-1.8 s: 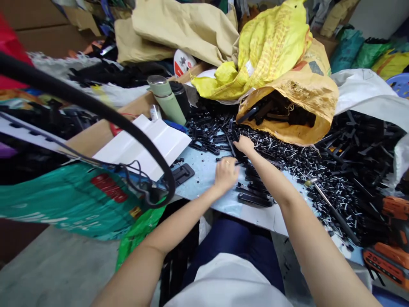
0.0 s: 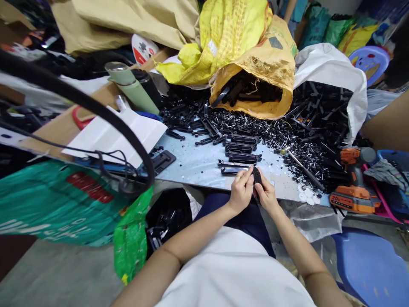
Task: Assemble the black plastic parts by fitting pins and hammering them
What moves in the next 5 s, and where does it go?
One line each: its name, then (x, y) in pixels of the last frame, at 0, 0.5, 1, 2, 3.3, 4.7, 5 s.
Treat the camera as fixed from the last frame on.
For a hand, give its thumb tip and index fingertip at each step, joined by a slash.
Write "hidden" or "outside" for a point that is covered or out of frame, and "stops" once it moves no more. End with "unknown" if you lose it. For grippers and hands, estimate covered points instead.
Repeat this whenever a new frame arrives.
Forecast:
black plastic folding bracket: (257, 179) (250, 185) (243, 180) (243, 186) (249, 183) stops
thin black plastic arm: hidden hidden (316, 134) (259, 190) (274, 192) (279, 191) (278, 188)
left hand: (250, 177)/(255, 165) (238, 185)/(234, 172) (244, 181)/(251, 179) (252, 195)/(249, 183) (243, 163)/(241, 163) (224, 134)/(226, 135) (231, 135)/(229, 135)
right hand: (255, 183)/(254, 167) (282, 153)/(280, 150) (304, 130)/(302, 130) (263, 192)/(262, 189) (273, 171)/(273, 173) (265, 192)/(262, 184) (263, 191)/(260, 182)

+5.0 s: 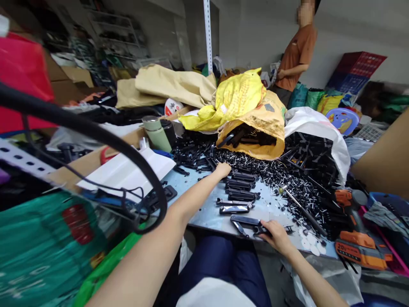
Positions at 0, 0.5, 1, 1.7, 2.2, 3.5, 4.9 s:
black plastic folding bracket: (246, 223) (244, 223) (244, 225) (245, 224) (251, 228) (245, 234) (232, 217)
thin black plastic arm: (276, 229) (276, 228) (274, 230) (275, 230) (270, 233) (268, 233) hidden
left hand: (230, 172)/(228, 171) (229, 187)/(228, 190) (233, 210)/(229, 215) (234, 219)/(234, 214) (253, 227)/(244, 226) (240, 219)/(232, 225) (249, 224)/(241, 198)
right hand: (260, 233)/(257, 221) (259, 235)/(256, 224) (257, 235)/(255, 224) (259, 237)/(255, 223) (266, 237)/(276, 236) (244, 244)/(252, 228) (342, 207)/(348, 210)

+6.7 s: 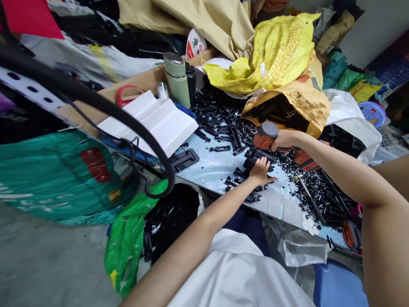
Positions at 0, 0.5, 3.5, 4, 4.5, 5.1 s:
orange cordless drill: (286, 145) (282, 153) (309, 170) (316, 184) (311, 191) hidden
left hand: (277, 179)/(268, 161) (276, 183)/(267, 166) (252, 200)/(254, 180) stops
right hand: (272, 151)/(271, 149) (269, 159)/(268, 155) (287, 171)/(284, 167) (298, 183)/(296, 184) (290, 191)/(288, 189) unknown

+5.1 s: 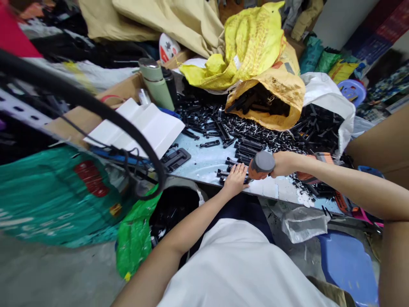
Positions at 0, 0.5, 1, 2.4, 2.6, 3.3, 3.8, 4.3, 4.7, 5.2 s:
bunch of assembled black plastic brackets: (243, 159) (243, 159) (243, 159) (243, 159) (241, 163) (232, 185) (169, 223) (180, 227) (180, 227) hidden
narrow black plastic strip: hidden hidden hidden hidden hidden hidden hidden hidden (195, 132) (225, 168)
flat black plastic plate: hidden hidden hidden (221, 131) (221, 131) (221, 131) (221, 131) (221, 131) (221, 131) (236, 146)
left hand: (247, 187)/(246, 170) (248, 187)/(247, 176) (249, 186)/(246, 187) (225, 182)/(224, 185) (228, 187)/(227, 193) (230, 190)/(225, 185) (163, 216)/(166, 218) (197, 147)/(201, 144) (204, 138)/(206, 137) (220, 171)/(219, 167)

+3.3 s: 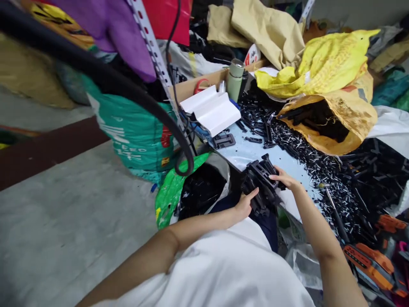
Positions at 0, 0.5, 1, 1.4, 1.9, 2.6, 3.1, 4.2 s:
bunch of assembled black plastic brackets: (262, 184) (199, 189) (204, 198) (204, 198) hidden hidden hidden hidden
narrow black plastic strip: hidden hidden hidden (248, 128) (258, 168) (262, 175) (258, 179) (260, 178)
flat black plastic plate: (268, 134) (268, 134) (268, 134) (268, 134) (278, 152) (285, 192) stops
left hand: (258, 187)/(255, 181) (198, 181)/(199, 184) (245, 139)/(248, 139) (253, 135)/(254, 134) (254, 168)/(255, 164) (264, 179)/(264, 175) (258, 181)/(258, 178) (260, 180)/(260, 177)
right hand: (265, 178)/(265, 171) (202, 184)/(208, 175) (242, 180)/(241, 179) (270, 152)/(269, 151) (276, 151)/(278, 146) (308, 200)/(317, 191) unknown

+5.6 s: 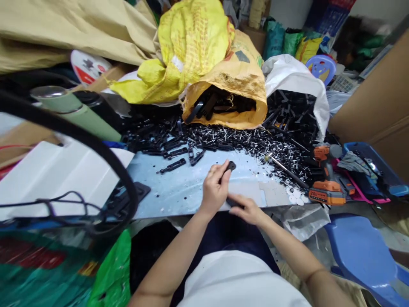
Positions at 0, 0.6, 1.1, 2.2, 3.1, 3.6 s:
narrow black plastic strip: (228, 169) (240, 197) (237, 198) (233, 187) (222, 197) (219, 195)
flat black plastic plate: (234, 202) (255, 198) (247, 197) (240, 181) (231, 188) (231, 193)
left hand: (224, 174)/(227, 163) (243, 199)/(244, 192) (239, 202)/(242, 191) (234, 185)/(238, 173) (219, 182)/(218, 180) (229, 194)/(236, 190)
right hand: (233, 208)/(225, 194) (246, 194)/(243, 179) (238, 201)/(234, 184) (243, 187)/(238, 169) (253, 158)/(254, 149) (276, 124)/(275, 129)

